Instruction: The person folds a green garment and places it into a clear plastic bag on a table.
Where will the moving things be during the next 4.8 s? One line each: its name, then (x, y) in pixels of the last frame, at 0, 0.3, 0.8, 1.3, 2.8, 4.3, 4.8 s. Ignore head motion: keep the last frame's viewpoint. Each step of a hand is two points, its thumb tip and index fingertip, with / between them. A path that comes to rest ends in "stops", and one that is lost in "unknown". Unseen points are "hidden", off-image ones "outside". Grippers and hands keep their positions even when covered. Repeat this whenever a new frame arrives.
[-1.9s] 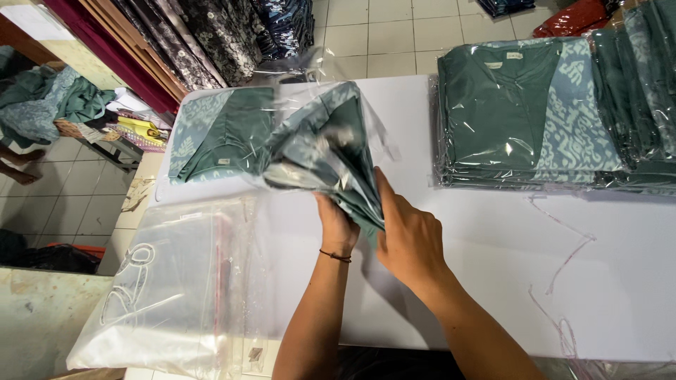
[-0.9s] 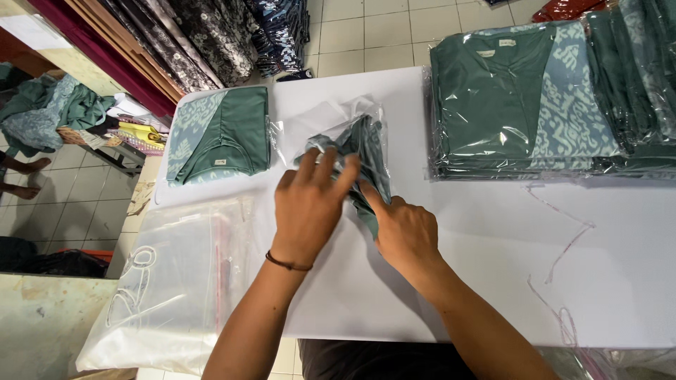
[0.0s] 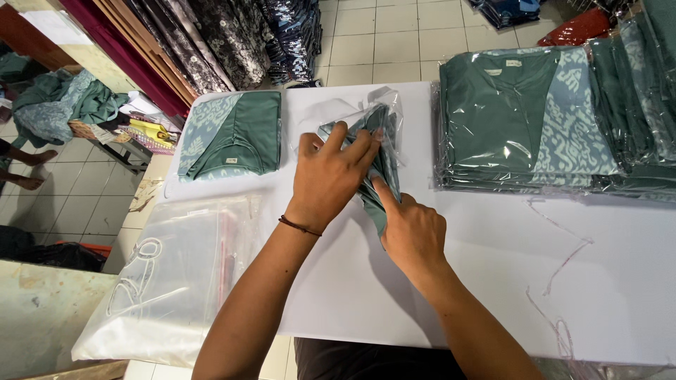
green patterned garment: (368, 158) (356, 144) (337, 135) (368, 127) (377, 151) (367, 165) (369, 174)
clear plastic bag: (354, 132) (356, 133) (345, 124) (363, 122) (377, 158) (380, 168) (380, 175)
left hand: (362, 148)/(368, 143) (372, 174)/(391, 155) (407, 194)/(432, 164) (287, 150)/(296, 138) (363, 200)/(381, 184) (431, 235)/(455, 204) (441, 208)/(454, 190)
right hand: (398, 219)/(378, 181) (397, 217)/(387, 203) (380, 206)/(375, 179) (407, 208)/(410, 178) (391, 210)/(384, 193) (404, 203)/(381, 177) (389, 201)/(379, 175)

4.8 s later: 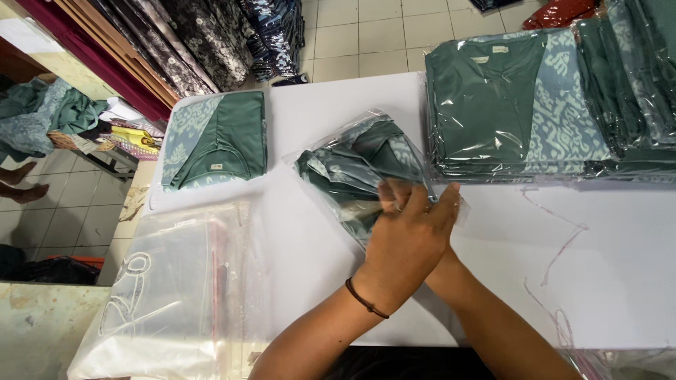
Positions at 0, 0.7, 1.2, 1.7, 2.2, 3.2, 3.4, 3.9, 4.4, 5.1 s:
green patterned garment: (361, 174) (363, 172) (367, 179) (366, 175) (368, 178) (374, 181) (378, 189) (369, 189) (356, 188) (356, 189)
clear plastic bag: (372, 177) (371, 180) (372, 182) (369, 179) (371, 180) (365, 189) (381, 196) (372, 197) (363, 196) (361, 197)
left hand: (437, 208)/(449, 190) (441, 208)/(451, 193) (441, 207)/(450, 205) (443, 199)/(449, 199) (450, 202)/(455, 196) (409, 253)/(438, 237) (297, 187)/(295, 186) (285, 168)/(290, 177) (291, 183)/(299, 205) (302, 200)/(305, 226)
right hand: (383, 200)/(371, 174) (363, 172)/(343, 160) (358, 169)/(361, 139) (356, 172)/(373, 131) (345, 156)/(369, 124) (308, 194)/(295, 175) (311, 197)/(298, 177) (337, 204)/(327, 167) (356, 209)/(367, 159) (351, 254)/(334, 216)

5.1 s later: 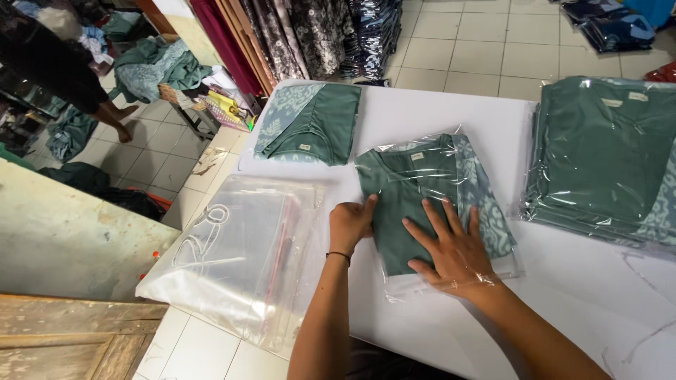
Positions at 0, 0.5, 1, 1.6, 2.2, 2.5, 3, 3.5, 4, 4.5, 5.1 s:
green patterned garment: (433, 203) (437, 202) (378, 156) (426, 200) (423, 203) (425, 201) (432, 183) (435, 177) stops
clear plastic bag: (435, 211) (437, 210) (376, 164) (425, 208) (423, 210) (424, 208) (431, 191) stops
thin adhesive backing strip: hidden hidden hidden (428, 281) (425, 285) (427, 283) (431, 261) stops
left hand: (375, 199)/(370, 224) (393, 201)/(373, 213) (430, 153)/(423, 149) (395, 262)/(386, 210) (370, 266)/(388, 236) (389, 262)/(394, 234) (389, 231)/(401, 216) (387, 232)/(399, 212) (432, 148)/(428, 122) (425, 163)/(420, 139) (426, 188)/(416, 161)
right hand: (411, 264)/(404, 223) (433, 316)/(438, 305) (482, 138)/(442, 144) (461, 199)/(478, 172) (477, 268)/(476, 225) (470, 259)/(478, 228) (482, 243)/(486, 212) (490, 232)/(491, 214) (438, 146)/(449, 118) (430, 162)/(441, 138) (436, 177)/(449, 154)

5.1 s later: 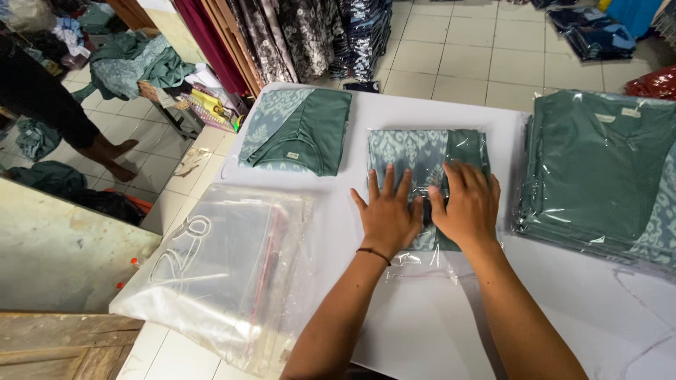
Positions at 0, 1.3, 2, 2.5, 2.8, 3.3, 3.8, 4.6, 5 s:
thin adhesive backing strip: (428, 275) (449, 283) (443, 281) (436, 281) (557, 289) (610, 303) (550, 272) hidden hidden
left hand: (419, 202)/(410, 173) (365, 261)/(361, 264) (358, 265)/(364, 265) (363, 268)/(365, 268) (359, 271)/(363, 272) (356, 273)/(368, 259) (364, 275)/(369, 276) (356, 282)/(374, 276) (361, 277)/(379, 273)
right hand: (429, 189)/(443, 166) (380, 273)/(379, 271) (369, 275)/(371, 276) (450, 294)/(449, 289) (636, 311)/(639, 307) outside (547, 269)/(554, 267) outside (566, 361)/(575, 339)

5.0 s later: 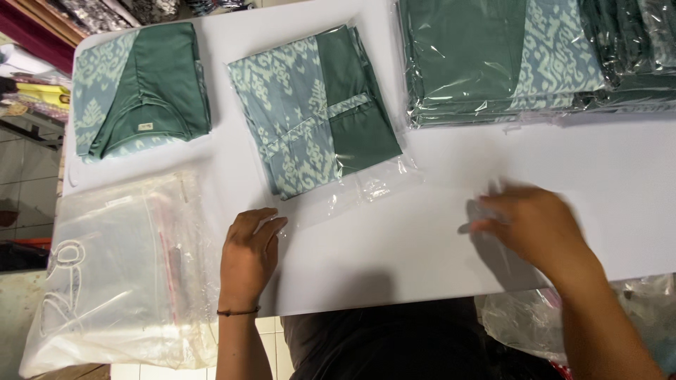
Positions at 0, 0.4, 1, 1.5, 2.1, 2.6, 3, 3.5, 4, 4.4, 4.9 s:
thin adhesive backing strip: hidden (414, 178) (507, 214) hidden hidden hidden (499, 258) (491, 267) stops
left hand: (268, 231)/(284, 220) (338, 230)/(338, 217) (493, 290)/(490, 289) (530, 313)/(505, 261) (489, 314)/(484, 311) (527, 350)/(528, 351) (485, 259)/(487, 246) (348, 193)/(355, 184) (275, 218)/(277, 216) (279, 227)/(280, 223) (260, 185)/(262, 189)
right hand: (472, 228)/(476, 205) (420, 173)/(416, 183) (484, 130)/(472, 139) (402, 127)/(393, 134) (358, 151)/(349, 147) (345, 173)/(341, 170) (346, 139)/(341, 132) (386, 153)/(380, 148) (426, 158)/(410, 165) (419, 163)/(410, 170) (408, 184)/(402, 173)

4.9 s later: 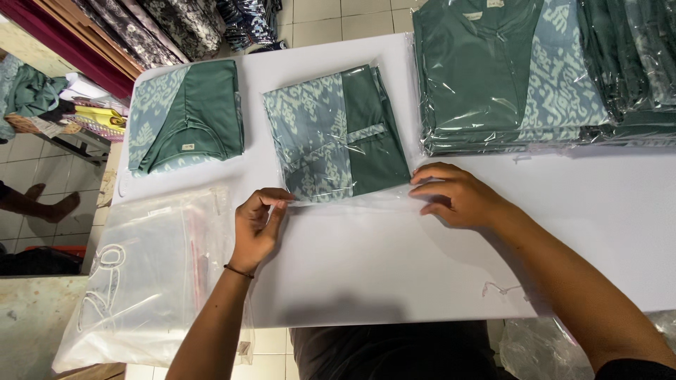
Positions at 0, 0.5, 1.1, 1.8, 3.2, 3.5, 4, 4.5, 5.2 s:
clear plastic bag: (338, 142) (335, 135) (332, 126) (332, 132) (335, 142) (333, 140) (329, 143) (332, 141) (336, 147)
left hand: (284, 201)/(286, 205) (268, 188)/(266, 194) (251, 169)/(251, 177) (252, 176)/(259, 185) (288, 199)/(283, 207) (298, 200)/(293, 203) (321, 128)/(310, 101) (323, 130)/(315, 108) (252, 125)/(252, 114)
right hand: (421, 206)/(415, 196) (409, 166)/(406, 167) (410, 127)/(407, 124) (413, 135)/(408, 143) (410, 167)/(416, 168) (400, 171)/(404, 171) (325, 125)/(330, 90) (328, 130)/(329, 99) (326, 195)/(327, 192)

